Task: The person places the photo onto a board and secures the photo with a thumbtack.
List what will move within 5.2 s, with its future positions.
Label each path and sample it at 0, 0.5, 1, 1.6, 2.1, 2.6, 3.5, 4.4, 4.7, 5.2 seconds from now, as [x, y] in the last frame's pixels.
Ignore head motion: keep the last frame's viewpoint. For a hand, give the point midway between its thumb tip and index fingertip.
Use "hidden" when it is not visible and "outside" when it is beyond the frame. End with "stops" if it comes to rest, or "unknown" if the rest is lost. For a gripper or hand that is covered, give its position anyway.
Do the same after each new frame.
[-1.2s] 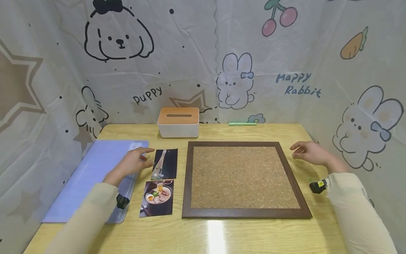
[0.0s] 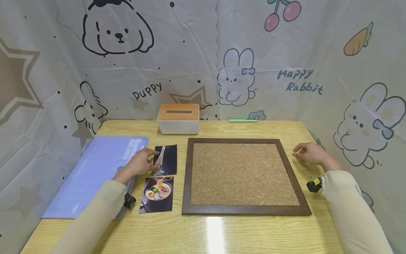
Eiffel Tower photo: [165, 160] [165, 161] [163, 161] [164, 161] [164, 160] [164, 160] [172, 155] [199, 167] [205, 168] [211, 171]
red thumbtack: [294, 155] [294, 155] [293, 154] [294, 154] [293, 154] [295, 152] [283, 146] [256, 145] [249, 145] [238, 149]
left hand: [160, 159] [160, 159] [160, 159] [160, 160] [160, 156] [159, 157] [165, 153] [191, 162] [198, 164] [203, 168]
right hand: [291, 153] [291, 154] [291, 153] [293, 153] [292, 155] [293, 152] [281, 145] [254, 145] [247, 146] [237, 148]

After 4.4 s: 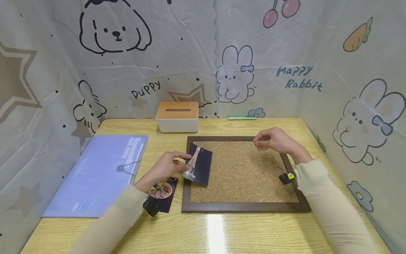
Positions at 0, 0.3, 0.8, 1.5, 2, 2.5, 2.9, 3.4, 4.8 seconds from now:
Eiffel Tower photo: [199, 165] [205, 167] [211, 169] stops
red thumbtack: [255, 143] [248, 143] [237, 147] [216, 153] [213, 154] stops
left hand: [190, 160] [198, 163] [203, 166] [204, 169] [204, 169] [204, 171] [204, 170] [204, 170] [163, 168]
right hand: [253, 143] [247, 144] [237, 146] [217, 152] [213, 154] [213, 154] [212, 154] [213, 152] [259, 149]

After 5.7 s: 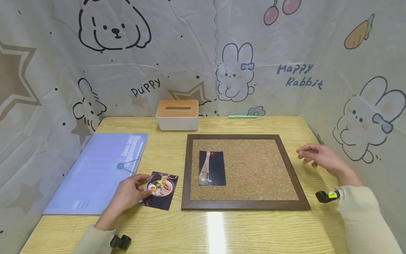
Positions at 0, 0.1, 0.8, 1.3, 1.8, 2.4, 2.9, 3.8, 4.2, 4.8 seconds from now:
ramen bowl photo: [160, 190] [160, 191] [159, 186] [162, 184] [167, 170] [197, 160] [218, 157] [244, 159] [249, 162] [251, 165]
green thumbtack: [309, 172] [309, 172] [309, 172] [309, 172] [310, 165] [298, 151] [280, 143] [264, 141] [260, 143] [251, 149]
left hand: [152, 183] [152, 183] [151, 188] [154, 182] [158, 169] [187, 158] [209, 156] [235, 157] [240, 160] [240, 165]
right hand: [295, 151] [297, 151] [306, 163] [306, 171] [307, 161] [294, 147] [278, 140] [263, 140] [258, 143] [251, 149]

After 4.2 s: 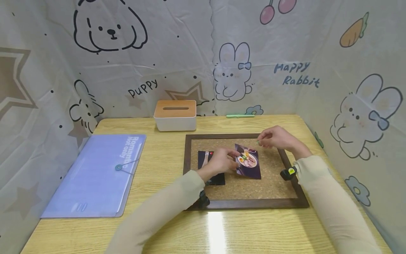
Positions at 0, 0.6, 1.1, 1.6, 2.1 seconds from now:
green thumbtack: [258, 142] [250, 149] [246, 153] stops
right hand: [257, 142] [249, 148] [245, 153] stops

